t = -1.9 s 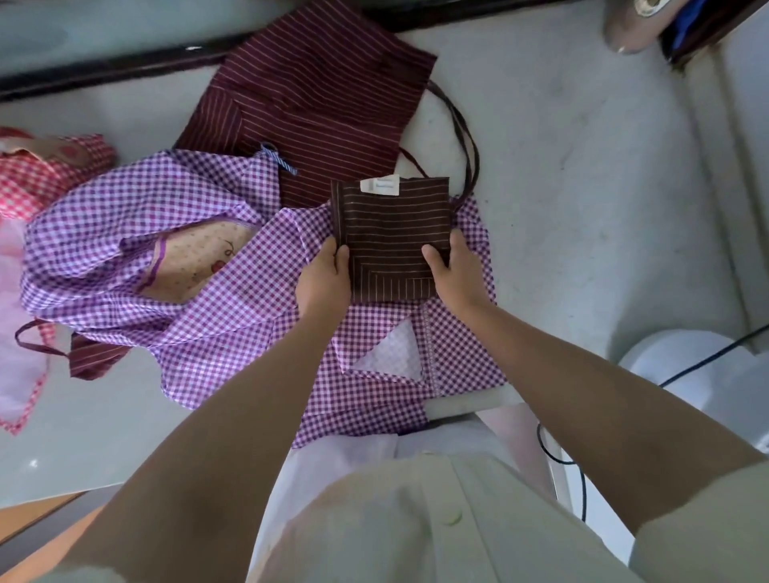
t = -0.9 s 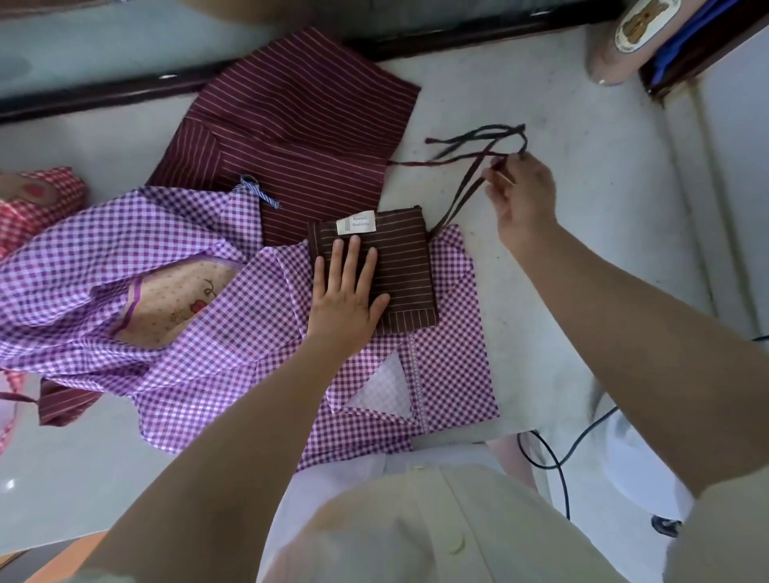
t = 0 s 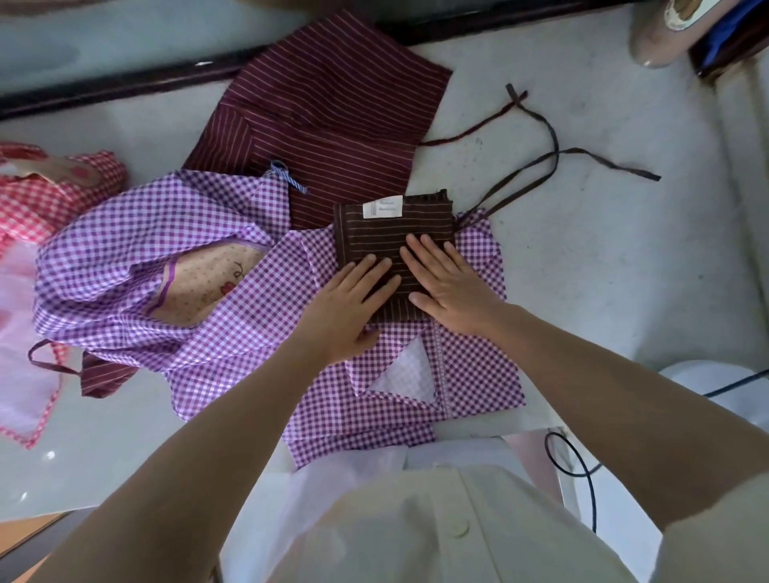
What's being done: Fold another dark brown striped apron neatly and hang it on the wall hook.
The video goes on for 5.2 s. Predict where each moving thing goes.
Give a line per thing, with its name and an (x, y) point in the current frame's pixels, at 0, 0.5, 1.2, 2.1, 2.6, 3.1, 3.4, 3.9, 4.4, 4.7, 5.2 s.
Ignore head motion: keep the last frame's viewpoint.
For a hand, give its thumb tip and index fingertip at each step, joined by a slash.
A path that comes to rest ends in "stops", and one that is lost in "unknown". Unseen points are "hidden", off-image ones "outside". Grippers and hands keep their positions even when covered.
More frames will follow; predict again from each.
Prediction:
dark brown striped apron: (394, 255) (395, 237) (394, 226) (404, 216) (389, 253) (343, 358) (304, 426) (231, 518) (268, 573) (301, 503) (331, 570)
left hand: (382, 331)/(391, 274) (366, 246)/(360, 246) (353, 207)/(340, 186) (387, 204)/(381, 177) (401, 208)/(398, 207) (350, 318)/(359, 308) (303, 393)/(320, 372) (198, 486)/(208, 450) (154, 520)/(211, 508) (248, 514)/(271, 501) (296, 575)/(305, 547)
right hand: (411, 293)/(406, 247) (432, 239)/(434, 237) (422, 201)/(434, 223) (415, 205)/(419, 214) (395, 218)/(396, 198) (399, 282)/(380, 281) (357, 347)/(363, 344) (234, 502)/(234, 501) (248, 562)/(239, 550) (292, 496)/(282, 474) (290, 523)/(297, 518)

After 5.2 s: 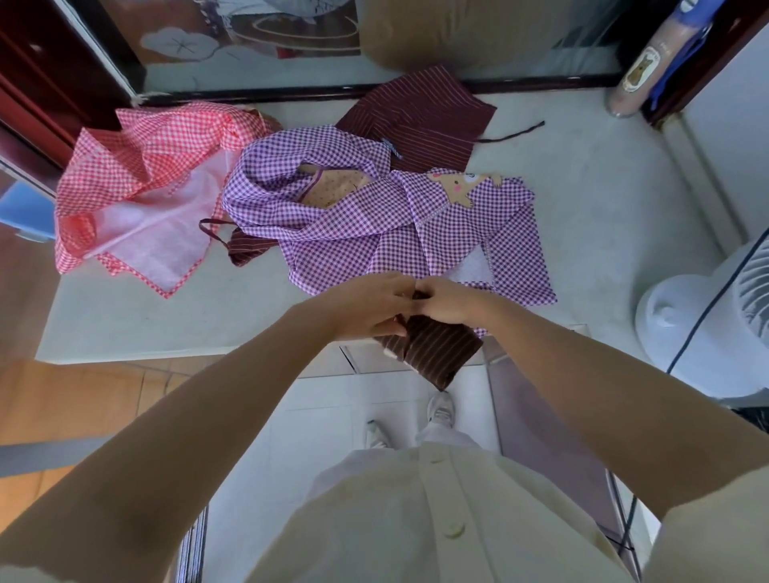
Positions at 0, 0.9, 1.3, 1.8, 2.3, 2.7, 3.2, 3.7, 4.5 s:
dark brown striped apron: (427, 341) (401, 347) (378, 307) (390, 267) (424, 236) (443, 217) (454, 224) stops
left hand: (406, 326)/(414, 311) (392, 307)/(393, 298) (348, 271)/(353, 295) (344, 266)/(365, 261) (382, 240)/(395, 221) (412, 218)/(412, 222) (444, 198)/(453, 212) (461, 220)/(459, 217) (452, 214)/(457, 213)
right hand: (398, 307)/(400, 312) (397, 312)/(385, 296) (385, 276)/(390, 282) (405, 283)/(401, 279) (452, 236)/(434, 232) (447, 225)/(447, 215) (455, 245)/(443, 219) (488, 213)/(504, 218) (457, 211)/(451, 206)

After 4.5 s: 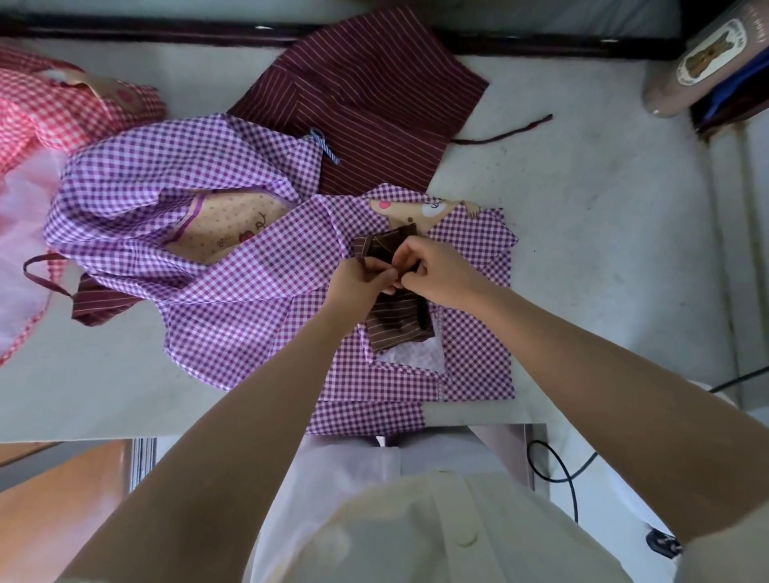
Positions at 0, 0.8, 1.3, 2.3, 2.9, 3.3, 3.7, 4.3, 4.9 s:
left hand: (393, 274)/(399, 276) (376, 279)/(380, 275) (400, 286)/(396, 271) (391, 273)/(387, 280) (389, 276)/(389, 287) (386, 274)/(383, 280) (381, 280)/(377, 275) (375, 281)/(375, 273) (384, 285)/(379, 288)
right hand: (399, 274)/(393, 263) (397, 275)/(396, 273) (399, 273)/(397, 278) (401, 260)/(400, 255) (399, 285)/(387, 268) (389, 278)/(393, 279) (393, 270)/(397, 275) (390, 276)/(387, 280) (389, 274)/(386, 279)

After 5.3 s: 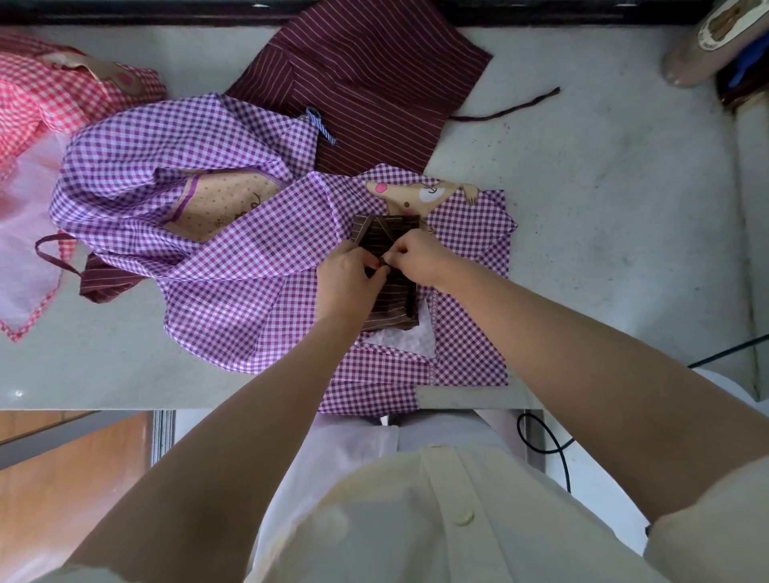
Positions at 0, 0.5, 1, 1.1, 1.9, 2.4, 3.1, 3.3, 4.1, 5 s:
dark brown striped apron: (388, 274) (388, 273) (388, 265) (394, 247) (431, 212) (637, 184) hidden hidden hidden hidden
left hand: (381, 265)/(371, 263) (373, 275)/(370, 278) (375, 268)/(371, 269) (378, 252)/(377, 258) (422, 136)/(417, 171) (668, 83)/(605, 128) unknown
right hand: (383, 253)/(382, 266) (405, 257)/(398, 247) (385, 270)/(398, 265) (390, 252)/(400, 238) (417, 226)/(452, 198) (619, 211)/(655, 187) unknown

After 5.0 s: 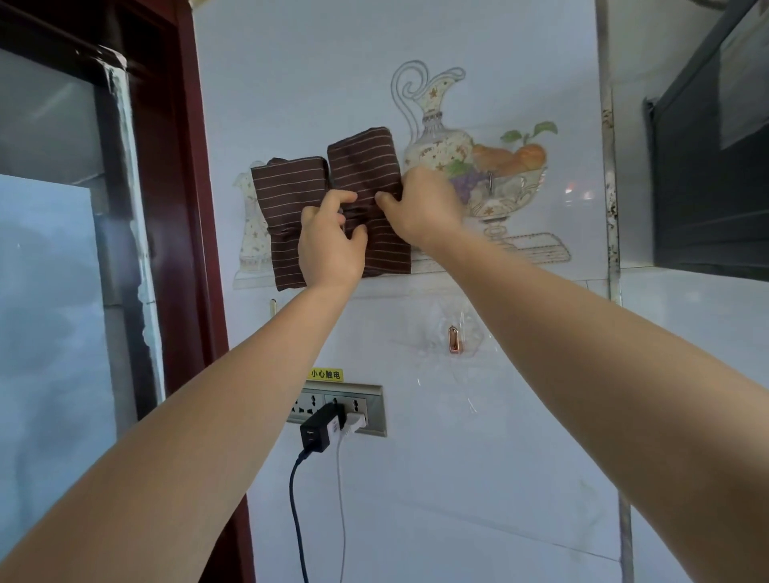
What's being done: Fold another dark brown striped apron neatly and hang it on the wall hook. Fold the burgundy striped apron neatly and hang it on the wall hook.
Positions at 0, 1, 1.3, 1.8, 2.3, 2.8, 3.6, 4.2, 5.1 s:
dark brown striped apron: (370, 202) (379, 220) (381, 223) (372, 257) (372, 257) hidden hidden hidden hidden
left hand: (360, 224)/(353, 194) (365, 233)/(365, 203) (370, 240)/(364, 209) (337, 300)/(336, 280) outside unknown
right hand: (382, 186)/(399, 200) (391, 207)/(400, 223) (392, 224)/(407, 233) (367, 305)/(365, 329) outside unknown

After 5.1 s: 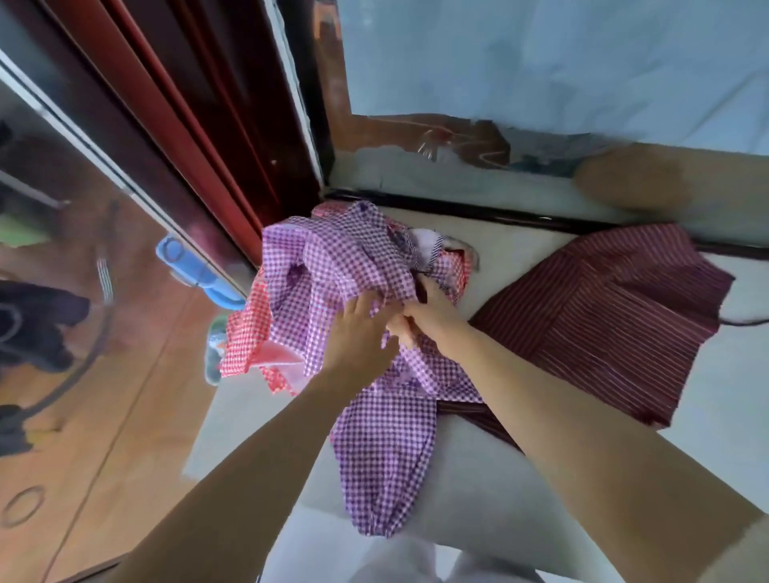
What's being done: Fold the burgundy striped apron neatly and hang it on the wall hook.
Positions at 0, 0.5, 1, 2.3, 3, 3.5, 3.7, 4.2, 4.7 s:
purple gingham apron: (354, 313) (373, 314) (362, 320) stops
burgundy striped apron: (607, 325) (644, 355) outside outside (732, 443) (724, 414) (704, 396) (719, 449) (754, 447)
left hand: (392, 337)/(396, 297) (451, 334)/(443, 325) (527, 400)/(506, 371) (513, 488)/(522, 475) (572, 377)/(549, 351) (571, 383)/(567, 388) (568, 377)/(539, 342) (585, 421)/(569, 413) (602, 381)/(601, 394)
right hand: (403, 305)/(401, 281) (537, 409)/(541, 365) (626, 414)/(619, 367) (637, 532)/(633, 515) outside/(766, 369) (693, 396)/(675, 385) (672, 395)/(664, 366) (650, 390)/(652, 373) (700, 372)/(674, 383)

